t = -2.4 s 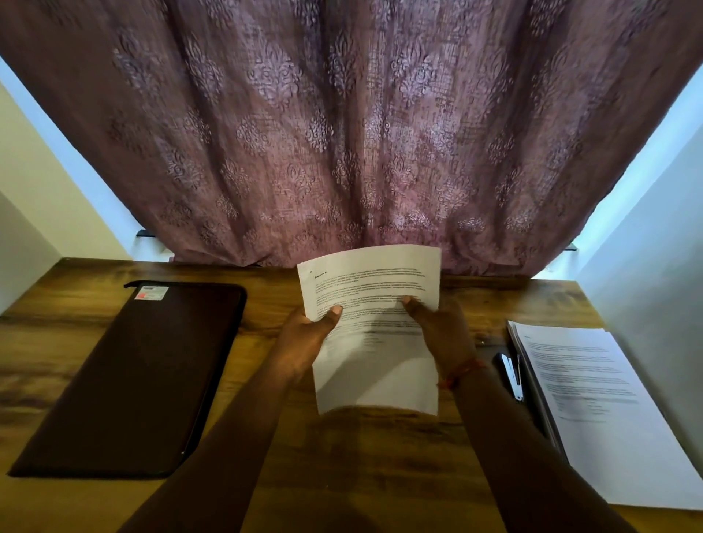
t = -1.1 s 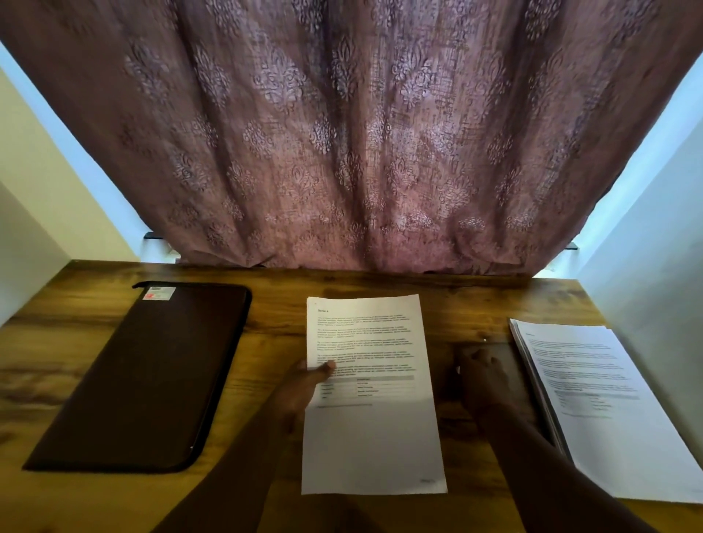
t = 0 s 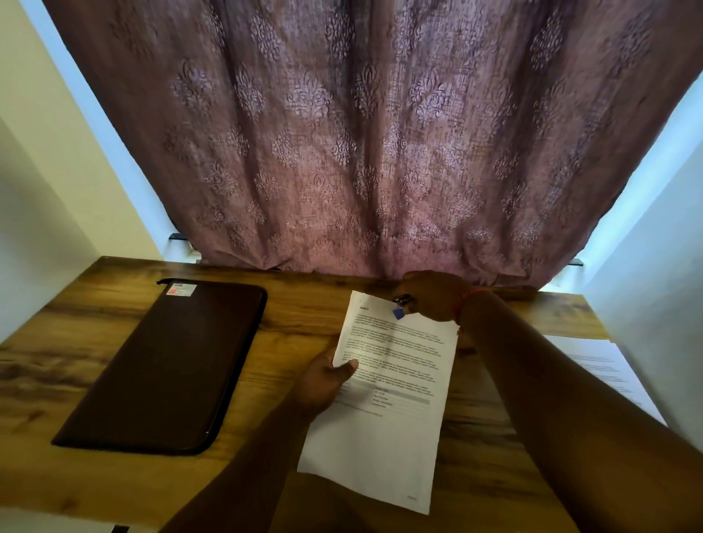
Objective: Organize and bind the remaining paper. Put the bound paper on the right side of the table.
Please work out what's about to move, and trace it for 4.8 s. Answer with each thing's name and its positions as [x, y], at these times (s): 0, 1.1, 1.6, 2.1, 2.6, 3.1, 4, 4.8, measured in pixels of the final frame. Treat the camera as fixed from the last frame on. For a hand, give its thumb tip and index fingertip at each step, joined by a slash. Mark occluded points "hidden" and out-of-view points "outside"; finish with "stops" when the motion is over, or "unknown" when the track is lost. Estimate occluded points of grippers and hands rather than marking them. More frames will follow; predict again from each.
thin set of printed sheets: [384, 393] [395, 407] [399, 411] [397, 410] [396, 403] [393, 395] [380, 387] [352, 372]
small silver and blue stapler: [402, 306] [393, 318] [395, 310] [391, 311] hidden hidden [423, 279] hidden
left hand: [358, 359]/[358, 347] [368, 368]/[368, 352] [373, 370]/[372, 353] [375, 366]/[374, 347] [376, 359]/[376, 343] [374, 351]/[371, 332] [355, 350]/[355, 335] [316, 343]/[314, 334]
right hand: [401, 308]/[391, 297] [389, 323]/[377, 301] [390, 329]/[385, 309] [395, 323]/[376, 310] [403, 309]/[395, 301] [388, 293]/[386, 290] [421, 297]/[425, 289] [413, 368]/[421, 348]

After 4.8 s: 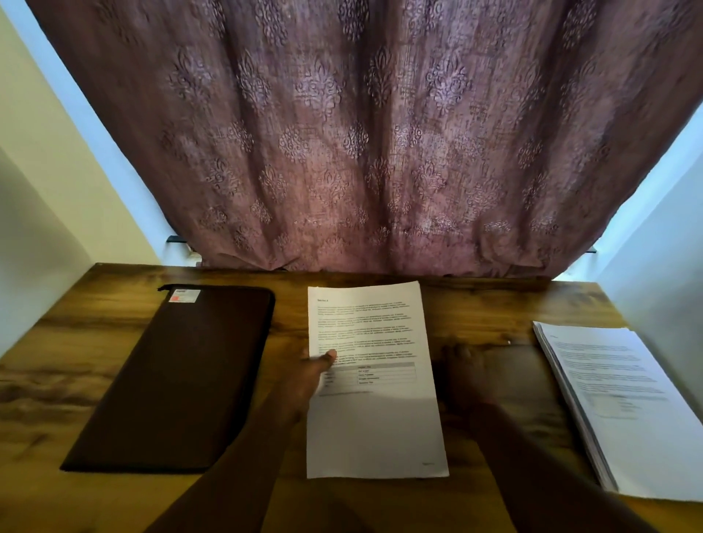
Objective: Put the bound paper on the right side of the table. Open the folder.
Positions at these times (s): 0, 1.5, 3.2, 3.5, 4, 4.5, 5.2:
thin set of printed sheets: [373, 377] [614, 404] hidden hidden hidden hidden hidden
thick stack of printed papers: [617, 404] [617, 404] [358, 379] stops
left hand: [334, 348]/[331, 338] [577, 388]/[572, 375] [312, 365]/[310, 347] [322, 365]/[320, 348] [302, 364]/[294, 352] [209, 392]/[200, 366] [171, 358]/[162, 354]
right hand: [433, 368]/[439, 346] [664, 406]/[661, 394] unknown

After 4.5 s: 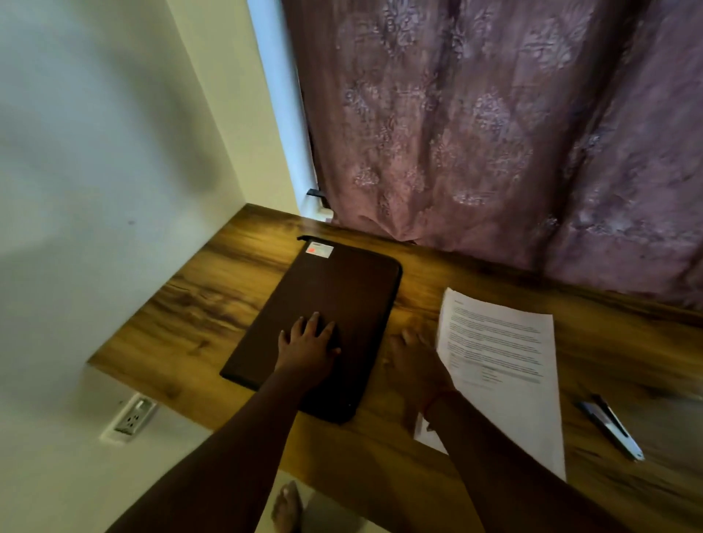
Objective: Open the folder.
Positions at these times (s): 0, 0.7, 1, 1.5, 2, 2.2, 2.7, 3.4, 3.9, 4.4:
dark brown zip folder: [319, 325] [322, 331] [327, 330] [323, 321] [333, 319] [333, 320] [334, 318] [335, 317] [336, 323] [343, 329]
left hand: [338, 347]/[331, 320] [308, 305]/[298, 299] [325, 303]/[330, 279] [327, 305]/[329, 279] [336, 297]/[335, 270] [336, 296]/[334, 271] [336, 296]/[334, 271] [336, 297]/[334, 270] [335, 297]/[334, 270] [348, 262]/[347, 246]
right hand: [386, 355]/[388, 338] [375, 317]/[400, 310] [352, 286]/[366, 271] [336, 242]/[326, 245] [328, 242]/[326, 243] [323, 244]/[327, 244] [341, 244]/[333, 245] [358, 244]/[344, 247] [370, 251]/[357, 253] [361, 251]/[353, 252]

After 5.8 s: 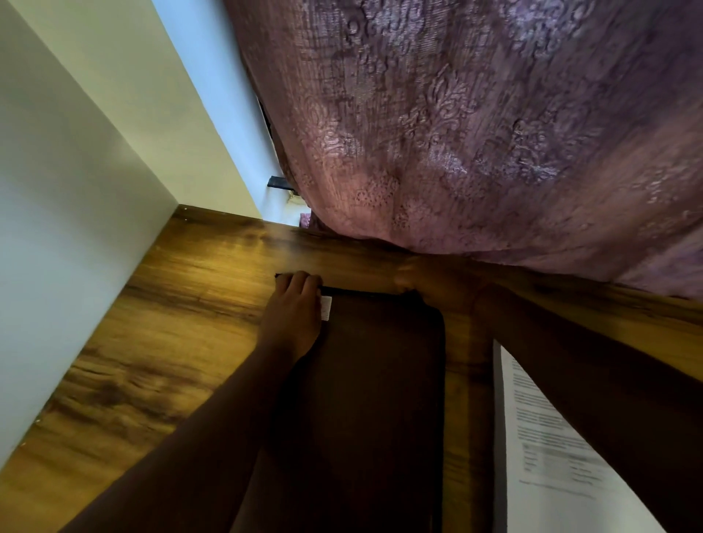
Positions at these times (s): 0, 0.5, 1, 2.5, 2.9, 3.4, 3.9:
dark brown zip folder: [354, 412] [352, 419] [351, 419] [348, 436] [344, 450] stops
left hand: [315, 313]/[316, 286] [406, 339]/[393, 294] [409, 341]/[396, 295] [408, 338]/[393, 296] [430, 399]/[424, 343] [435, 469]/[440, 411] [429, 479]/[439, 432]
right hand: [401, 281]/[399, 276] [446, 302]/[423, 287] [435, 294]/[419, 288] [465, 415]/[460, 412] [471, 466]/[450, 438] [464, 495]/[446, 467] [455, 477]/[442, 447]

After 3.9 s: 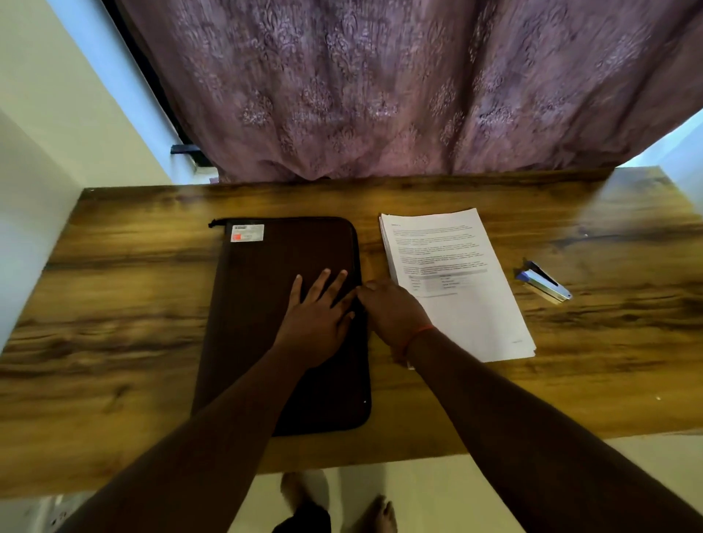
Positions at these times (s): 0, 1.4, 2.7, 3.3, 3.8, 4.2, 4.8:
dark brown zip folder: [287, 319] [287, 320] [294, 330] [288, 332] [282, 335] [281, 336] [274, 339]
left hand: [351, 312]/[354, 286] [357, 327]/[366, 312] [364, 421]/[366, 367] [288, 437]/[276, 368] [247, 439]/[258, 385] [224, 441]/[241, 382] [212, 440]/[221, 382]
right hand: [368, 305]/[357, 293] [371, 363]/[366, 348] [379, 416]/[377, 411] [354, 438]/[355, 443] [309, 448]/[309, 456] [236, 455]/[239, 458] [237, 454]/[247, 460]

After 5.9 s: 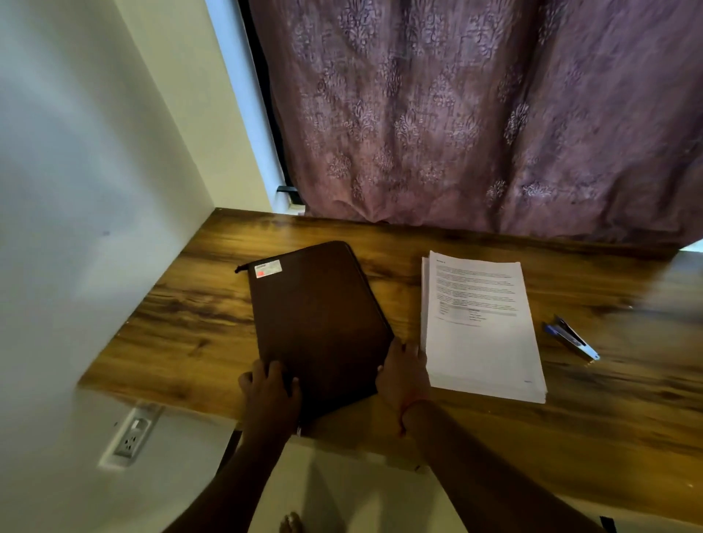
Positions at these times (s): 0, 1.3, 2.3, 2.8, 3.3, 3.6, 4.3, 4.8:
dark brown zip folder: [320, 326] [323, 312] [308, 315] [311, 315] [309, 303] [321, 303] [314, 322] [319, 324]
left hand: [294, 382]/[282, 375] [296, 360]/[289, 357] [336, 362]/[331, 365] [275, 305]/[256, 295] [279, 292]/[257, 281] [279, 285]/[267, 279] [285, 306]/[274, 291] [326, 325]/[300, 308]
right hand: [382, 366]/[398, 335] [380, 361]/[392, 330] [381, 336]/[389, 301] [378, 339]/[392, 312] [379, 306]/[397, 287] [396, 282]/[413, 278] [399, 327]/[408, 321] [354, 387]/[375, 356]

